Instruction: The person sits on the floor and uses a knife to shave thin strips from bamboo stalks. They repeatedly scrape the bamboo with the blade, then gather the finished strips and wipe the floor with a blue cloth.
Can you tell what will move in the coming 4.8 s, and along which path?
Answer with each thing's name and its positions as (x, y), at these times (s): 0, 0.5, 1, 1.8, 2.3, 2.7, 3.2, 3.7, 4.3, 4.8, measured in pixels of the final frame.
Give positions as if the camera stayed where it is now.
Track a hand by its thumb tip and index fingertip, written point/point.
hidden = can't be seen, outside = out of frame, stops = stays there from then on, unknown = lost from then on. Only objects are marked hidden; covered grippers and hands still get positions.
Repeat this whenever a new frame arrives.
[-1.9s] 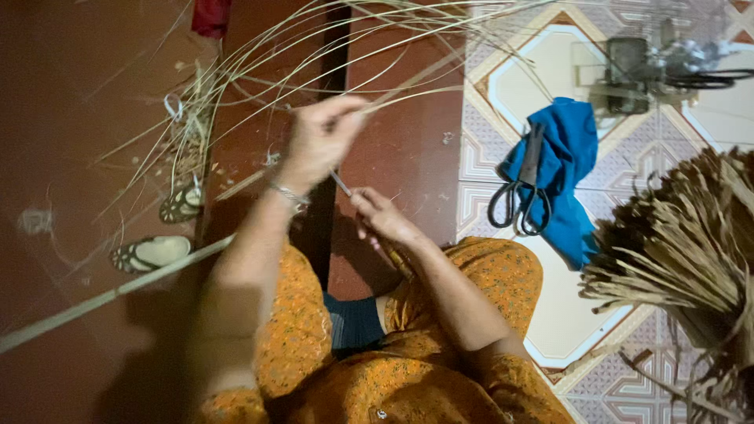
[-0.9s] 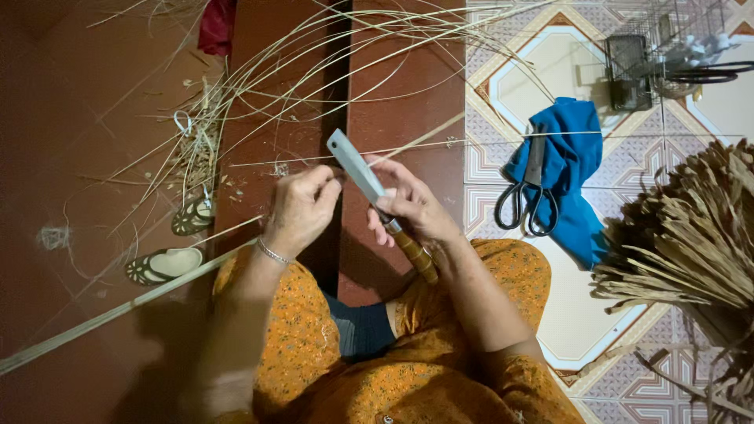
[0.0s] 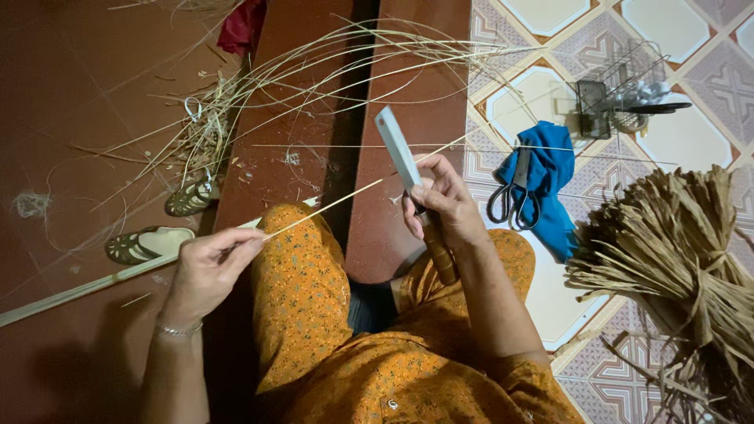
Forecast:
wooden-handled knife: (415, 191) (436, 191) (403, 206) (443, 200) (442, 205) (391, 228) (447, 207) (388, 233) (453, 213) (485, 234)
flat bamboo strip: (365, 188) (346, 204) (400, 184) (396, 197) (392, 197) (422, 195) (401, 196) (397, 208) (340, 221) (304, 223)
left hand: (257, 243)/(263, 233) (204, 270)/(210, 261) (344, 214)/(341, 208) (309, 231)/(315, 226) (250, 238)/(257, 229) (354, 223)/(358, 218) (278, 233)/(283, 226) (360, 222)/(366, 216) (316, 229)/(321, 227) (296, 229)/(300, 224)
right hand: (415, 189)/(411, 168) (437, 187)/(435, 168) (401, 204)/(405, 185) (442, 197)/(441, 182) (438, 198)/(442, 184) (390, 229)/(388, 211) (447, 202)/(451, 186) (388, 231)/(387, 213) (455, 212)/(460, 196) (494, 217)/(484, 179)

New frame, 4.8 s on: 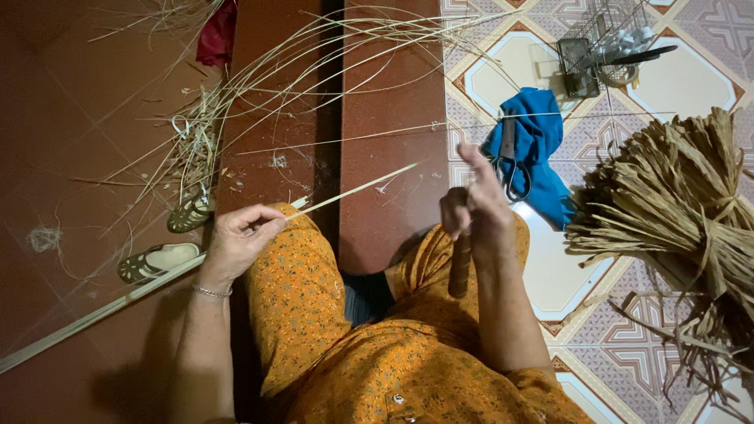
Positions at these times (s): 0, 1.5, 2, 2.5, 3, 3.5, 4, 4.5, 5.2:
wooden-handled knife: (464, 206) (410, 139) (404, 151) stops
flat bamboo strip: (289, 217) (321, 132) (285, 137) (282, 138) (282, 139) (281, 138) (280, 142) stops
left hand: (282, 223)/(285, 219) (374, 126)/(372, 127) (375, 132)/(373, 133) stops
right hand: (469, 188)/(459, 151) (425, 117)/(400, 111) (416, 132)/(385, 127) (420, 134)/(387, 129) (421, 134)/(390, 131) (418, 137)/(389, 136) (418, 138)/(389, 135) (417, 137)/(386, 134) (418, 138)/(389, 140)

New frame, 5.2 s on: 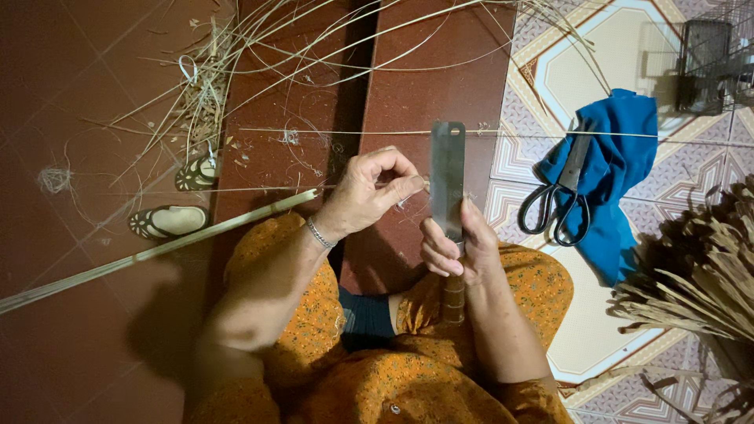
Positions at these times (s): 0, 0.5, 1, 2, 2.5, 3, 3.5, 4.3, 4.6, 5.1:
wooden-handled knife: (448, 218) (445, 218) (444, 219) (439, 219) (441, 215) (438, 213) (438, 212) (440, 211) (439, 209) (434, 206)
right hand: (471, 202)/(433, 196) (468, 202)/(431, 193) (470, 202)/(437, 195) (462, 199)/(429, 191) (463, 191)/(428, 181) (458, 189)/(423, 185) (457, 189)/(424, 186) (457, 181)/(421, 185) (457, 183)/(421, 184) (448, 181)/(422, 183)

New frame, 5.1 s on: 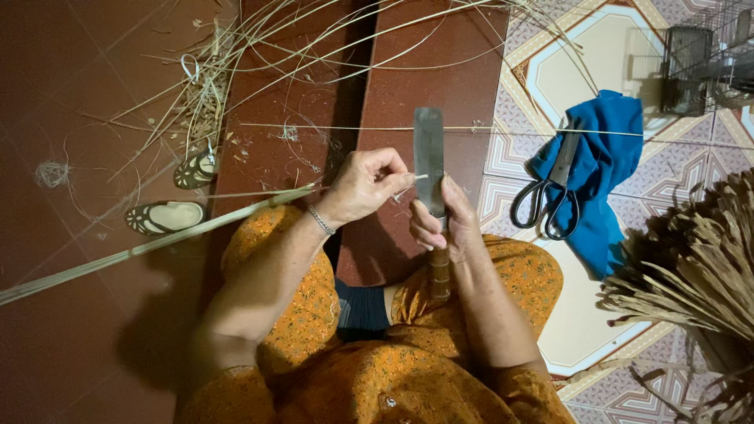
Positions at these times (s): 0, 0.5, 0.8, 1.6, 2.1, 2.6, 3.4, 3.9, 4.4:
wooden-handled knife: (432, 203) (442, 194) (440, 192) (438, 191) (427, 198) (436, 189) (473, 178) (443, 185) (430, 201)
flat bamboo strip: (295, 191) (300, 190) (300, 187) (305, 197) (308, 205) (302, 204) (318, 188) (328, 193) (332, 187)
left hand: (414, 179)/(406, 185) (406, 176)/(403, 178) (404, 174)/(401, 177) (418, 174)/(406, 155) (433, 180)/(428, 174) (416, 178)/(413, 174) (399, 168)/(402, 161) (410, 171)/(412, 158) (441, 163)/(440, 160)
right hand: (446, 177)/(421, 179) (461, 174)/(412, 173) (466, 171)/(415, 168) (461, 168)/(418, 171) (448, 175)/(421, 195) (452, 164)/(418, 174) (504, 160)/(453, 141) (454, 164)/(432, 166) (436, 170)/(414, 173)

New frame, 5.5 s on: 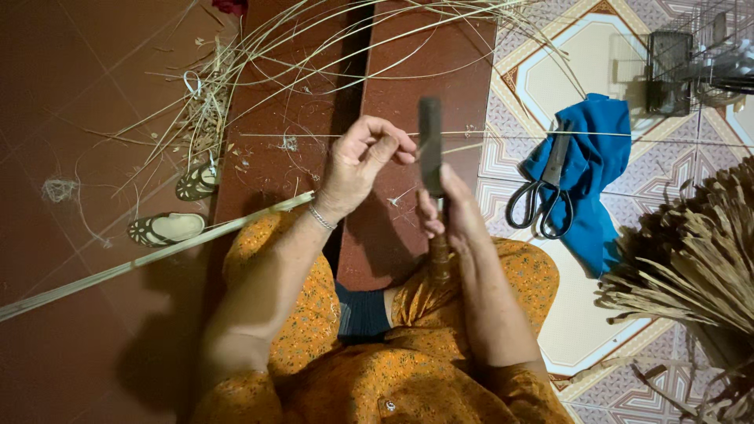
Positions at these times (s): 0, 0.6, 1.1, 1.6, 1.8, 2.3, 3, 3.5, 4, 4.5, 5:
wooden-handled knife: (434, 186) (436, 191) (399, 245) (385, 323) (380, 334) (390, 341) (444, 290) (463, 263) (433, 256) (478, 245) (494, 190)
flat bamboo strip: (383, 159) (402, 168) (369, 231) (360, 286) (360, 293) (364, 295) (404, 285) (416, 266) (412, 264) (443, 246) (415, 208)
left hand: (395, 139)/(401, 139) (394, 174)/(395, 174) (362, 221)/(360, 223) (363, 293)/(361, 272) (376, 307)/(365, 278) (367, 293)/(364, 277) (387, 281)/(368, 275) (407, 264)/(372, 275) (407, 268)/(373, 256) (347, 210)/(336, 213) (366, 221)/(333, 236)
right hand: (446, 162)/(421, 167) (455, 168)/(418, 164) (420, 247)/(391, 254) (411, 324)/(371, 306) (414, 323)/(373, 309) (421, 324)/(382, 312) (490, 304)/(436, 282) (486, 279)/(427, 253) (464, 265)/(409, 260) (503, 253)/(456, 243) (523, 185)/(469, 180)

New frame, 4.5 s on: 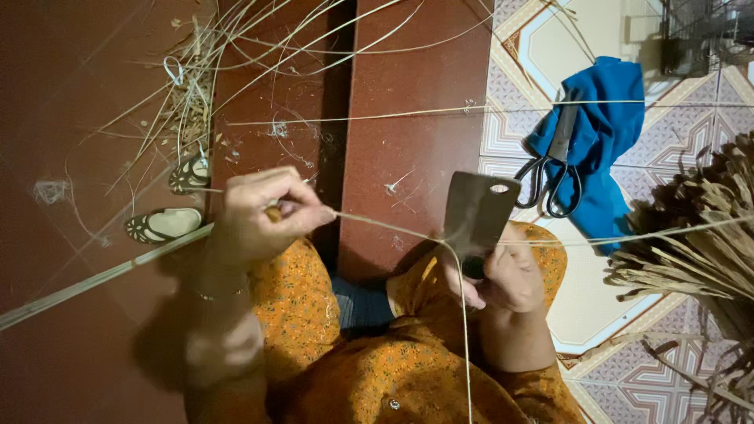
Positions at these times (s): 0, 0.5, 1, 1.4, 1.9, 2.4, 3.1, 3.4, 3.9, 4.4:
wooden-handled knife: (475, 238) (493, 178) (476, 155) (483, 190) (425, 201) (448, 171) (423, 184) (418, 181) (426, 173) (435, 157)
flat bamboo strip: (438, 240) (408, 199) (386, 174) (388, 170) (389, 173) (388, 165) (393, 173) (397, 172) (399, 165) (388, 149)
left hand: (336, 204)/(325, 208) (357, 215)/(321, 232) (370, 181)/(347, 202) (370, 171)/(350, 180) (368, 172)/(348, 186) (369, 171)/(362, 175) (380, 175)/(371, 179) (389, 175)/(376, 184) (371, 164)/(372, 164) (371, 153)/(361, 158)
right hand: (502, 246)/(452, 236) (524, 172)/(466, 168) (508, 135)/(455, 137) (505, 183)/(434, 158) (444, 208)/(418, 191) (469, 169)/(445, 162) (442, 175)/(419, 190) (438, 171)/(405, 171) (447, 155)/(399, 157) (456, 134)/(415, 133)

